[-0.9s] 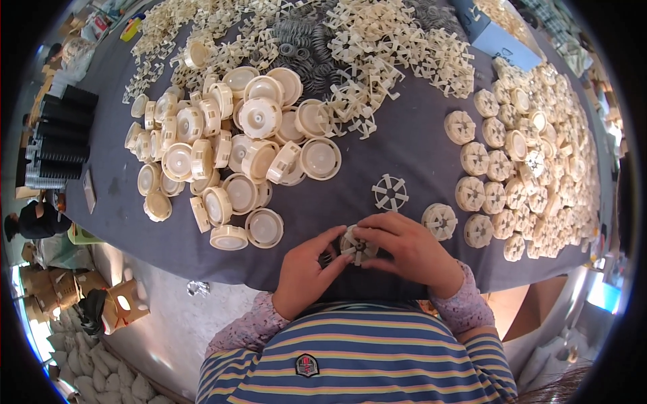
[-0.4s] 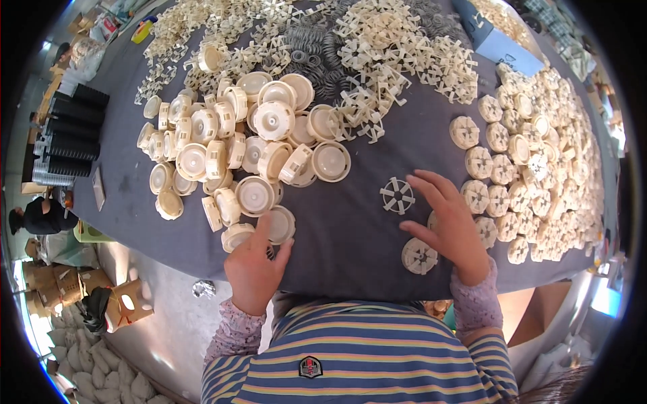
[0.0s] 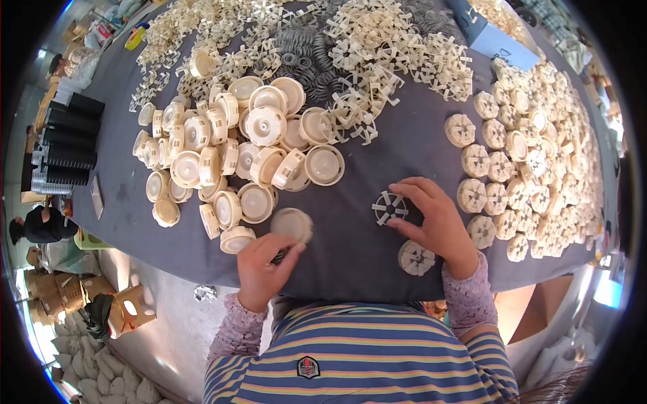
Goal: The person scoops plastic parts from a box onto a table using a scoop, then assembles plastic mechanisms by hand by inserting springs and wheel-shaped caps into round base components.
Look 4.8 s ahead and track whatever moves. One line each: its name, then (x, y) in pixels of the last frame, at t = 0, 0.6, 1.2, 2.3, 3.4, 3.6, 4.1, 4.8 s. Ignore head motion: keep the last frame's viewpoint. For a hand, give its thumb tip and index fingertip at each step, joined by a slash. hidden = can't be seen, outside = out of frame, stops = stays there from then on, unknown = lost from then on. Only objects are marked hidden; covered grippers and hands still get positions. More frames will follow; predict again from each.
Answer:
round cream base with wheel cap: (416, 258) (416, 258) (413, 256) (453, 212) stops
round cream plastic base: (291, 226) (359, 265) (370, 263) (369, 263) (468, 246) stops
wheel-shaped plastic cap: (389, 208) (388, 208) (388, 208) (369, 262) (468, 246) stops
round cream plastic base: (323, 165) (323, 165) (323, 165) (323, 165) (318, 164) (351, 186) (370, 237) (368, 234)
tangled bunch of wheel-shaped caps: (354, 116) (354, 116) (354, 116) (354, 116) (354, 116) (356, 114) (361, 165) (361, 165)
metal coil spring: (279, 257) (337, 265) (370, 264) hidden hidden hidden hidden hidden
metal coil spring: hidden hidden hidden hidden hidden hidden (346, 248) (320, 226)
left hand: (302, 249)/(295, 242) (317, 233)/(350, 229) (368, 282)/(374, 257) (363, 277)/(362, 242) (320, 190)/(320, 164) (340, 204)/(340, 178) (298, 208)/(359, 199) (313, 222)/(328, 219)
right hand: (394, 226)/(394, 190) (351, 274)/(341, 250) (402, 277)/(403, 253) (382, 281)/(371, 252) (428, 197)/(438, 170) (366, 143)/(376, 129) (375, 246)/(372, 225) (385, 256)/(391, 236)

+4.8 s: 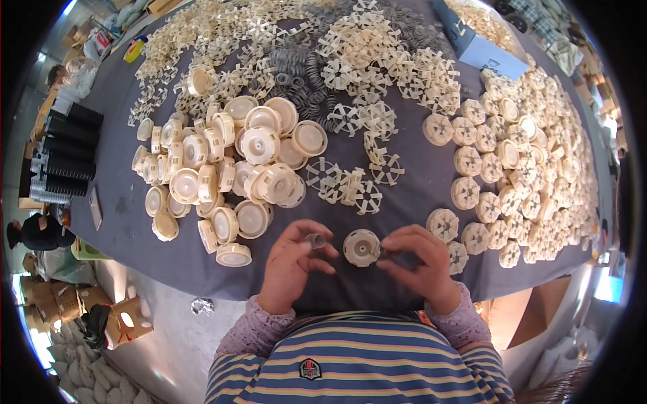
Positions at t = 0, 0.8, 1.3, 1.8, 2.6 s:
round cream plastic base: (277, 183) (285, 178) (321, 262) (324, 257) (327, 255)
wheel-shaped plastic cap: hidden hidden hidden (397, 193) (390, 230)
left hand: (308, 236)/(323, 234) (279, 194)/(266, 175) (314, 258)/(305, 244) (332, 275)/(331, 253) (336, 266)/(331, 253)
right hand: (378, 269)/(383, 250) (377, 202)/(380, 182) (383, 195)/(385, 175) (400, 203)/(407, 175) (393, 253)/(395, 215)

